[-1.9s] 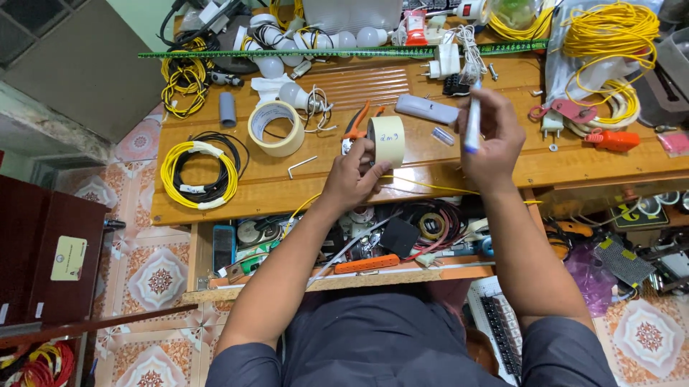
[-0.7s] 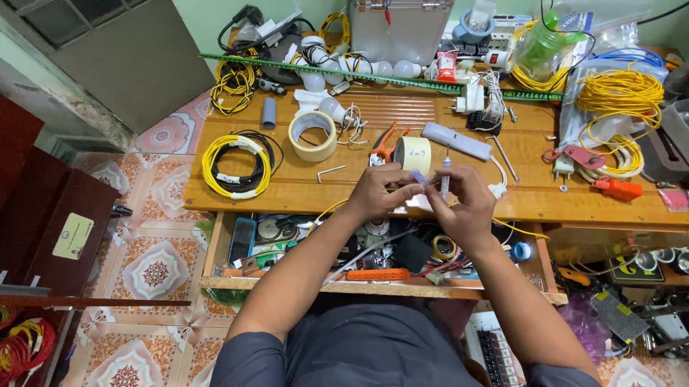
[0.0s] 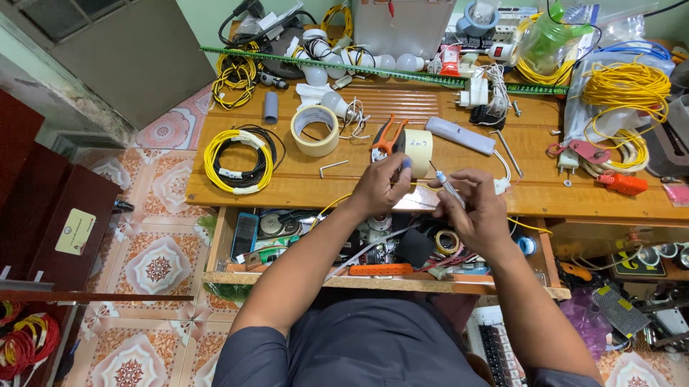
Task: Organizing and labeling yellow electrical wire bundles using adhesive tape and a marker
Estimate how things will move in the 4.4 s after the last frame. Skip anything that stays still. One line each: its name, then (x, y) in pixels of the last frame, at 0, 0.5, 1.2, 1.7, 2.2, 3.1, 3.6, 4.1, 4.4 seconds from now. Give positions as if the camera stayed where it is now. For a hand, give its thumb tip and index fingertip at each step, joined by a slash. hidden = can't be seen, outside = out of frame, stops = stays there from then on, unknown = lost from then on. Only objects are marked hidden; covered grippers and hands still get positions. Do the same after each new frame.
white marker with blue end: (449, 187) (463, 180) (450, 177) (448, 175) (441, 180) (442, 178) (528, 153) stops
translucent blue marker cap: (406, 163) (413, 162) (417, 170) (424, 176) (425, 180) (422, 175) (523, 142) (526, 137) (526, 137)
left hand: (409, 170)/(409, 174) (409, 167)/(410, 171) (416, 171)/(416, 173) (419, 179)/(420, 176) (421, 183)/(423, 175) (420, 181)/(421, 172) (413, 181)/(419, 172) (419, 178)/(424, 168) (418, 180)/(419, 148)
right hand: (442, 192)/(452, 177) (452, 180)/(453, 169) (453, 182)/(451, 176) (455, 173)/(447, 180) (446, 186)/(444, 183) (435, 182)/(433, 176) (527, 167)/(524, 160) (468, 167)/(475, 145) (432, 163)/(431, 146)

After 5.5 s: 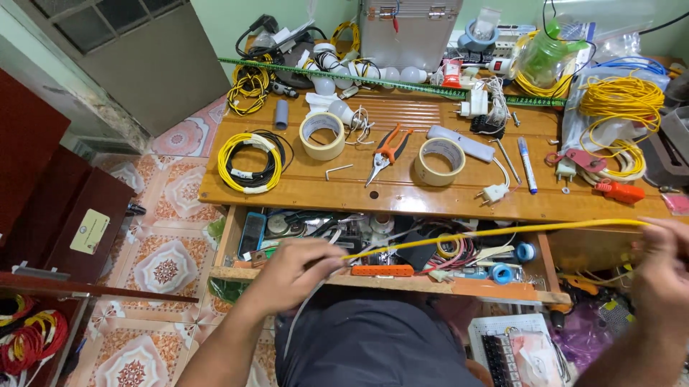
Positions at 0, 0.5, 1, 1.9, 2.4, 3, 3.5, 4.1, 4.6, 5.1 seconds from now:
single yellow wire: (495, 230) (456, 301) (456, 291) (421, 250) (408, 226) (402, 251) (414, 225) (432, 211) (431, 230) (423, 234)
left hand: (342, 260)/(345, 267) (237, 306)/(243, 306) (232, 292)/(244, 291) (347, 267)/(355, 271) (349, 269)/(356, 260) (364, 287)/(375, 271) (324, 250)/(327, 264) (412, 222)/(419, 231) (417, 230)/(425, 248) (407, 231)/(415, 244)

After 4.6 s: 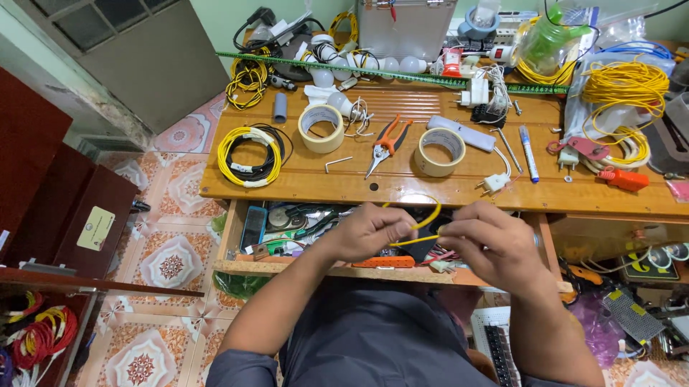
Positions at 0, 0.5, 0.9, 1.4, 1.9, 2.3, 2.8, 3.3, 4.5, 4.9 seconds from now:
single yellow wire: (425, 220) (417, 225) (421, 228) (334, 166) (372, 191) (409, 221) (396, 199) (403, 203) (403, 206) (339, 181)
left hand: (412, 221)/(420, 239) (403, 222)/(412, 235) (406, 223)/(422, 239) (279, 157)/(306, 142) (361, 174)/(375, 196) (383, 207)/(414, 211) (359, 181)/(385, 170) (366, 179)/(388, 180) (368, 187)/(400, 175) (291, 173)/(317, 152)
right hand: (440, 236)/(444, 233) (439, 224)/(426, 218) (436, 221)/(429, 216) (548, 208)/(547, 201) (434, 256)/(429, 258) (436, 192)/(435, 189) (407, 190)/(405, 161) (415, 196)/(414, 170) (430, 188)/(424, 175) (513, 208)/(509, 195)

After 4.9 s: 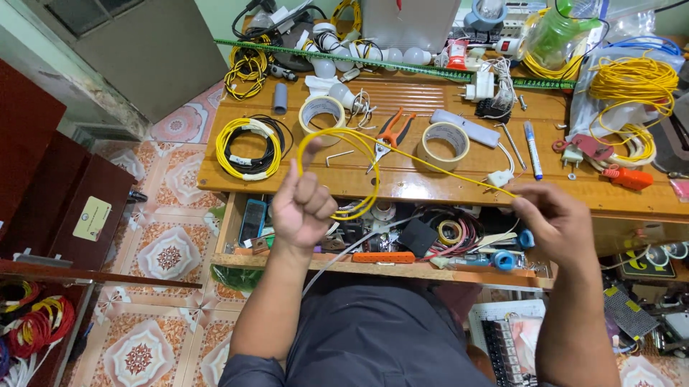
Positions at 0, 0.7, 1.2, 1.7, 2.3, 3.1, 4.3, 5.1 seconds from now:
single yellow wire: (340, 172) (366, 178) (350, 165) (349, 161) (421, 219) (423, 228) (357, 171) (416, 224)
left hand: (292, 163)/(318, 142) (325, 167)/(346, 176) (304, 170)/(325, 178) (307, 172)/(329, 175) (413, 228)/(415, 249) (409, 221)/(417, 239) (339, 184)/(352, 189) (389, 208)/(400, 227)
right hand: (516, 202)/(512, 189) (497, 220)/(486, 231) (526, 195)/(531, 200) (458, 244)/(458, 244) (443, 243)/(445, 234) (438, 217)/(431, 213) (438, 252)/(443, 252) (429, 208)/(434, 198)

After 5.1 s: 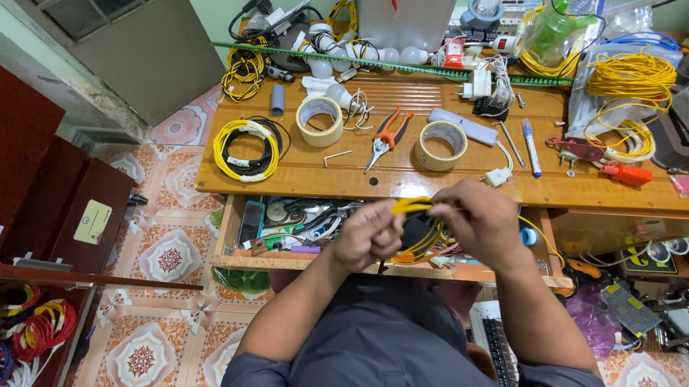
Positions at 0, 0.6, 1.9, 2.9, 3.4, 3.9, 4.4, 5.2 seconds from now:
single yellow wire: (416, 224) (360, 193) (343, 173) (408, 226) (361, 200) (343, 174) (403, 212) (371, 209)
left hand: (388, 208)/(399, 226) (302, 172)/(330, 174) (313, 171)/(343, 149) (377, 199)/(400, 216) (308, 181)/(343, 158) (304, 175)/(325, 141) (412, 235)/(438, 218) (334, 203)/(365, 170)
right hand: (428, 207)/(433, 197) (517, 197)/(521, 198) (430, 277)/(428, 273) (426, 195)/(415, 197) (456, 195)/(444, 193) (467, 240)/(478, 237) (426, 264)/(438, 255) (592, 195)/(591, 195)

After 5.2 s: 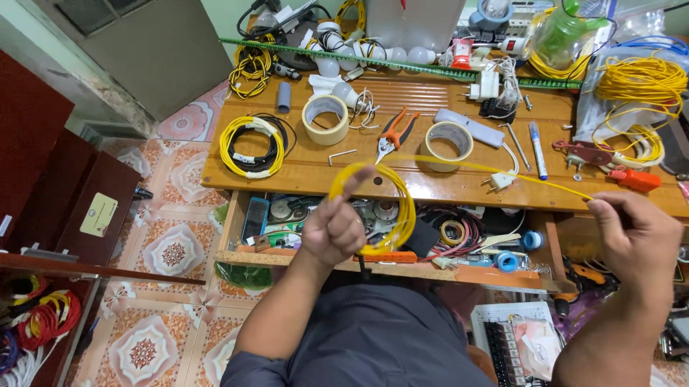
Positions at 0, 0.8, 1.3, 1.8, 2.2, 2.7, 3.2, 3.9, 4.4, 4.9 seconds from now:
single yellow wire: (374, 207) (403, 214) (414, 249) (412, 214) (369, 183) (369, 182) (388, 187) (396, 198) (383, 202) (388, 210)
left hand: (338, 200)/(369, 169) (406, 226)/(410, 257) (388, 240)/(412, 246) (374, 186)/(391, 205) (332, 162)/(341, 175) (331, 165)/(339, 172) (355, 176)/(370, 189) (359, 170)/(371, 185) (342, 169)/(372, 190) (373, 165)/(391, 198)
right hand: (596, 199)/(595, 199) (437, 291)/(417, 278) (424, 229)/(413, 192) (418, 190)/(409, 174) (443, 200)/(437, 172) (416, 237)/(412, 227) (377, 234)/(394, 238) (409, 204)/(432, 147) (402, 201)/(409, 165) (403, 199)/(392, 174)

